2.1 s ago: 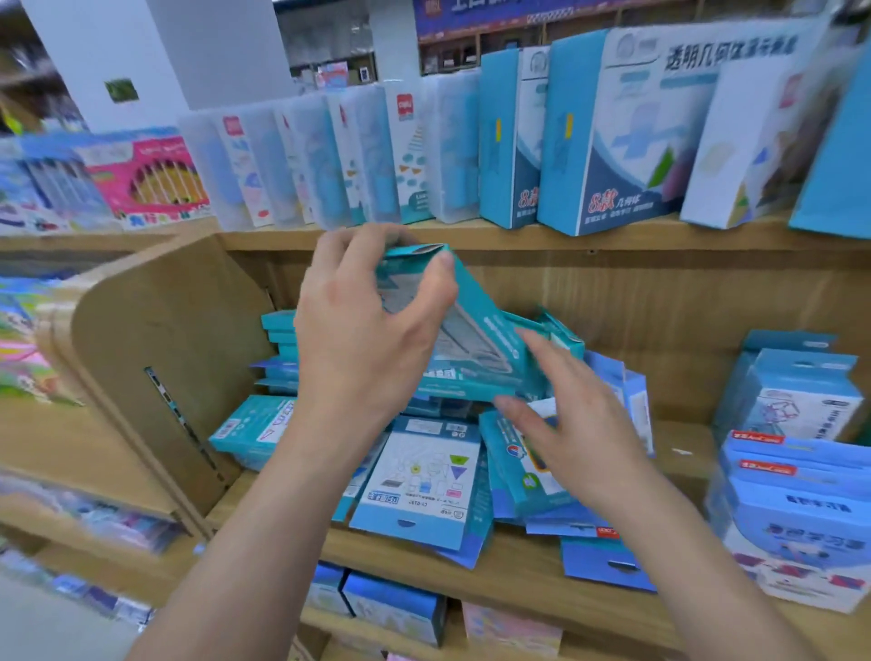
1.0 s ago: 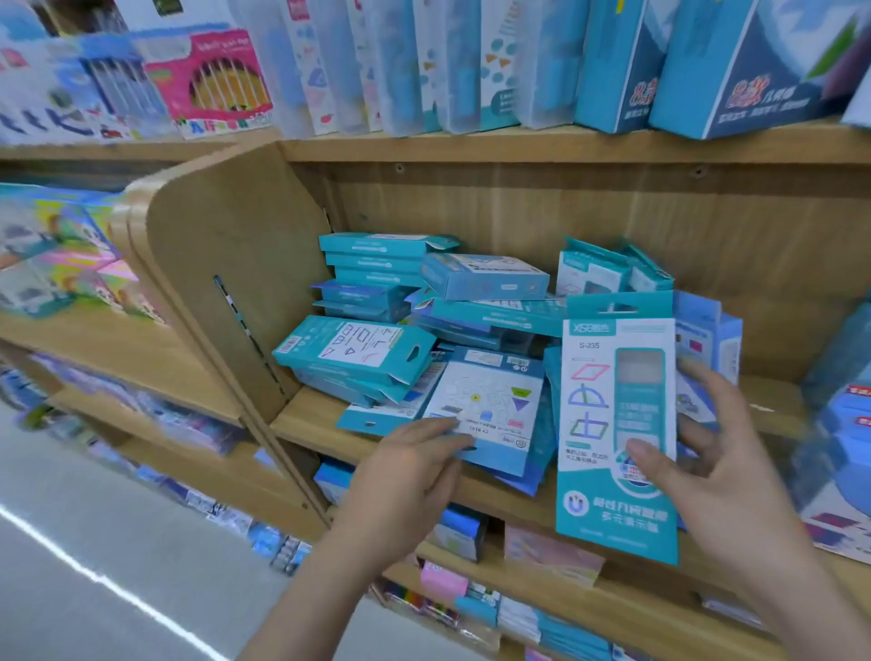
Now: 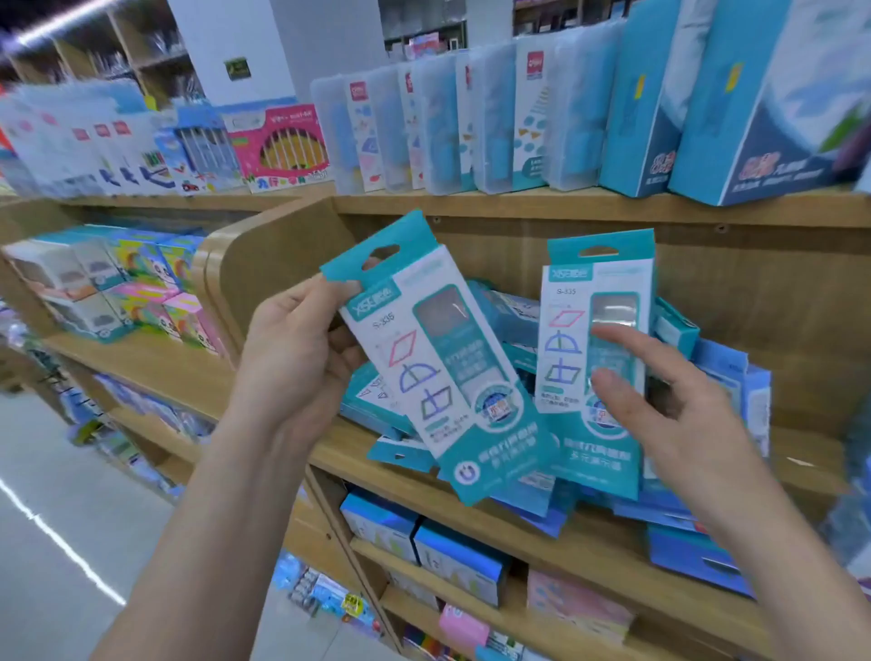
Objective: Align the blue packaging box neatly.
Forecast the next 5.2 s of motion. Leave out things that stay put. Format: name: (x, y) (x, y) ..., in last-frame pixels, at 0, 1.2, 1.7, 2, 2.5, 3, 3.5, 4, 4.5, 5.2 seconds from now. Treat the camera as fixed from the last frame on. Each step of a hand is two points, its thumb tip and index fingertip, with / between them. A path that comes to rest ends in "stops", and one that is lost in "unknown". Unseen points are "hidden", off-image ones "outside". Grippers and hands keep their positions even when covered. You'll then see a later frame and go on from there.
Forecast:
teal and white geometry kit box: (595, 365) outside outside outside outside outside outside outside outside outside
teal and white geometry kit box: (442, 361) outside outside outside outside outside stops
left hand: (358, 281)/(380, 286) outside outside outside outside outside outside outside outside outside

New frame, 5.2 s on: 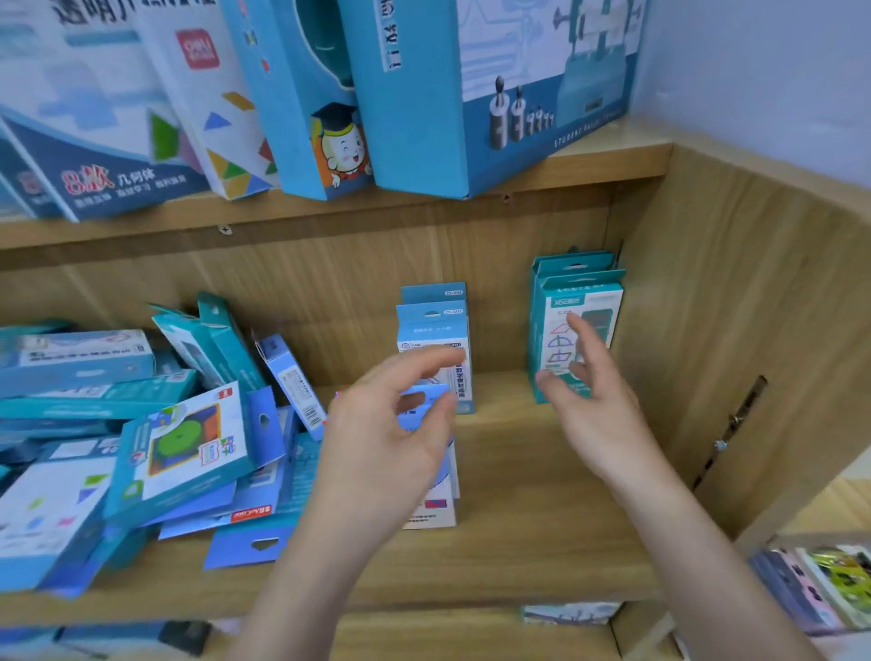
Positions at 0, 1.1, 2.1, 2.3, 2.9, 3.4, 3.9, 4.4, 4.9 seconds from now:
pair of light blue geometry boxes: (435, 335) (488, 344) (504, 343) stops
pair of blue and white area-learning boxes: (433, 463) (433, 463) (433, 463) (433, 463) (401, 455) (402, 454) (406, 379) (421, 354) (429, 355)
left hand: (454, 394)/(474, 354) (479, 313)/(481, 325) (391, 427)/(394, 333) (365, 484)/(368, 358) (376, 467)/(369, 374) (389, 472)/(385, 364) (381, 407)/(378, 345) (406, 367)/(390, 297) (412, 360)/(392, 301)
right hand: (535, 367)/(568, 306) (503, 333)/(517, 312) (487, 395)/(514, 322) (427, 480)/(452, 352) (423, 460)/(430, 391) (427, 396)/(416, 391) (486, 351)/(480, 338) (494, 361)/(502, 312) (488, 374)/(515, 301)

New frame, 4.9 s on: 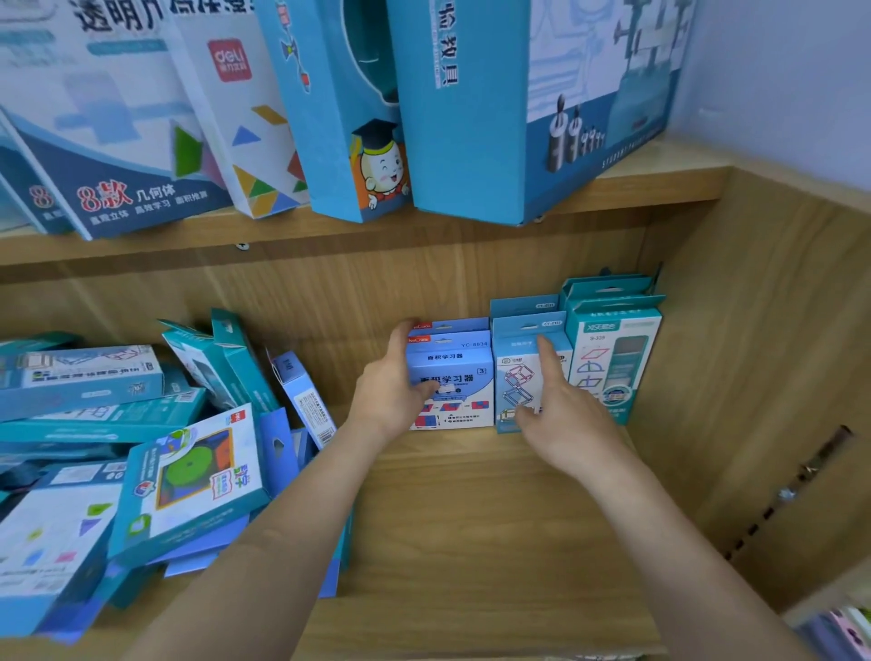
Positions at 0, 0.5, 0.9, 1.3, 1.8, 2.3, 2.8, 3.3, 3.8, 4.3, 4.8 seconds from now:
math kit box with green disc: (193, 477) (193, 477) (193, 477) (193, 477) (193, 477) (191, 488) (225, 510) (214, 508) (117, 482) (27, 497) (77, 492)
blue and white area-learning box: (305, 399) (305, 399) (305, 399) (305, 399) (305, 399) (305, 399) (305, 399) (305, 399) (285, 387) (180, 467) (223, 482)
left hand: (434, 383)/(413, 321) (430, 379)/(424, 321) (306, 443)/(327, 431) (100, 552)/(123, 515) (62, 622)/(107, 549) (90, 543)/(121, 489) (151, 526)/(156, 462) (147, 511)/(148, 494) (62, 483)/(57, 451) (26, 507)/(66, 465) (94, 505)/(64, 468)
right hand: (517, 402)/(546, 325) (513, 402)/(520, 328) (449, 432)/(432, 417) (287, 499)/(253, 484) (70, 565)/(184, 445) (80, 587)/(213, 456) (254, 509)/(289, 453) (236, 490)/(296, 424) (283, 386)/(303, 379) (116, 520)/(164, 471) (180, 504)/(278, 389)

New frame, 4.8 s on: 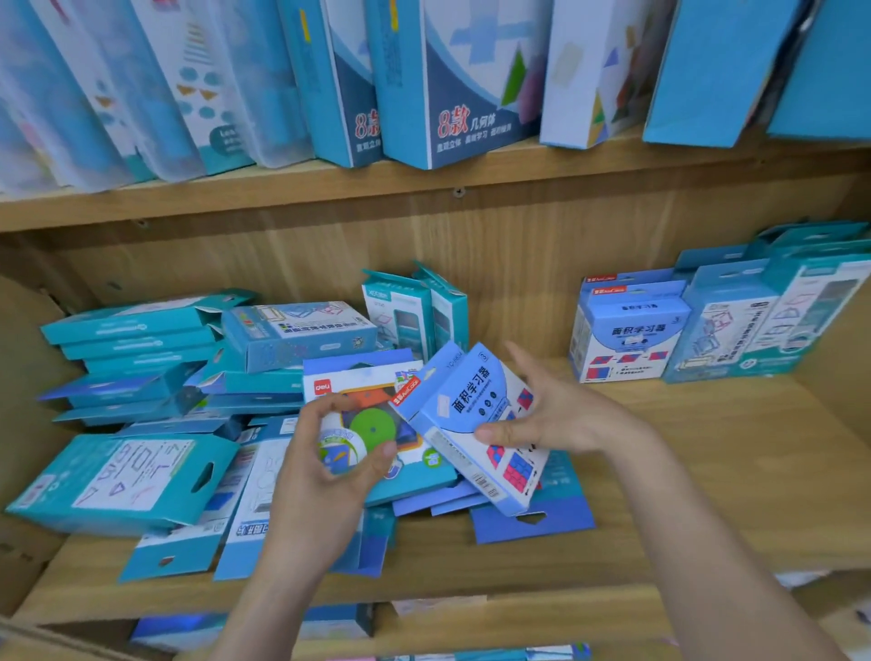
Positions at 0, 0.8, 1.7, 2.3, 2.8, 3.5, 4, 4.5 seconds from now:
math kit box with green disc: (374, 429) (457, 443) (521, 410) stops
blue and white area-learning box: (476, 423) (610, 414) (643, 361) (651, 342) (668, 341) stops
math kit box with green disc: (542, 502) (542, 502) (542, 502) (542, 502) (542, 502) (556, 447) (676, 445) (670, 462)
left hand: (391, 442)/(361, 406) (412, 428)/(429, 390) (621, 375)/(602, 356) (617, 359)/(601, 346) (548, 459)/(550, 445) (540, 499)/(537, 466) (498, 475)/(507, 481) (635, 465)/(575, 379)
right hand: (470, 439)/(501, 336) (652, 408)/(647, 390) (711, 385)/(729, 330) (692, 369)/(704, 332) (647, 450)/(645, 425) (593, 492)/(553, 488) (682, 368)/(689, 387) (671, 389)/(667, 405)

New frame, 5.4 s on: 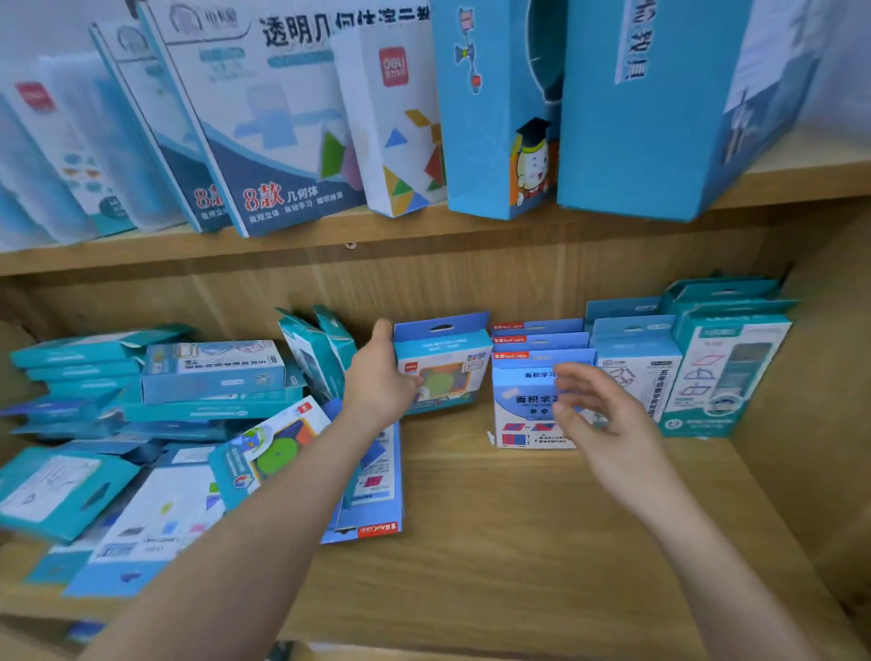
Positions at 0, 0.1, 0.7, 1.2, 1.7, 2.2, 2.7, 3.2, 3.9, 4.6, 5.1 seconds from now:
math kit box with green disc: (272, 450) (272, 450) (272, 450) (279, 467) (256, 473) (249, 469) (383, 469) (471, 439) (428, 396) (451, 392) (455, 387)
math kit box with green disc: (442, 364) (443, 365) (448, 371) (446, 331) stops
left hand: (420, 378)/(397, 351) (424, 380)/(404, 354) (410, 364)/(398, 327) (291, 471)/(262, 428) (293, 475)/(251, 438) (238, 457)/(220, 442) (397, 473)/(387, 417) (429, 515)/(419, 470) (395, 486)/(401, 454) (434, 401)/(434, 335) (442, 386)/(442, 320)
right hand: (551, 404)/(553, 369) (550, 399)/(548, 362) (545, 408)/(534, 375) (428, 479)/(413, 457) (312, 453)/(333, 442) (324, 446)/(337, 417) (445, 453)/(446, 375) (495, 436)/(492, 377) (450, 400)/(445, 336) (509, 399)/(479, 315) (531, 403)/(506, 317)

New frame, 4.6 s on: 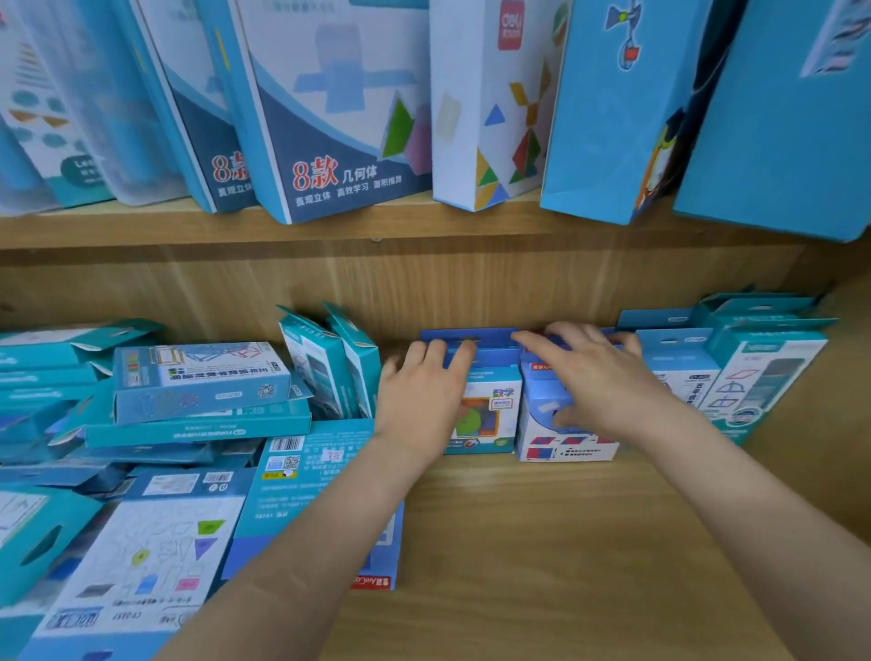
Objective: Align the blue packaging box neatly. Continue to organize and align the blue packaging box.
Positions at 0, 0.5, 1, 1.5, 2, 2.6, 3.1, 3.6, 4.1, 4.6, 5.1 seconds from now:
teal and white geometry kit box: (68, 341) (68, 341) (68, 341) (68, 341) (42, 346) outside outside (212, 465) (689, 480) (771, 425) (762, 409)
left hand: (458, 413)/(459, 341) (468, 397)/(471, 325) (312, 450)/(335, 427) outside outside/(4, 361) outside outside outside (636, 602)/(685, 526) (723, 493)/(740, 436) (726, 442)/(702, 439)
right hand: (545, 412)/(515, 321) (566, 416)/(547, 325) (438, 401)/(422, 349) (115, 520)/(76, 483) (38, 428)/(46, 352) outside/(4, 322) outside outside/(109, 444) (629, 567)/(796, 448) (724, 461)/(829, 418) (756, 452)/(811, 422)

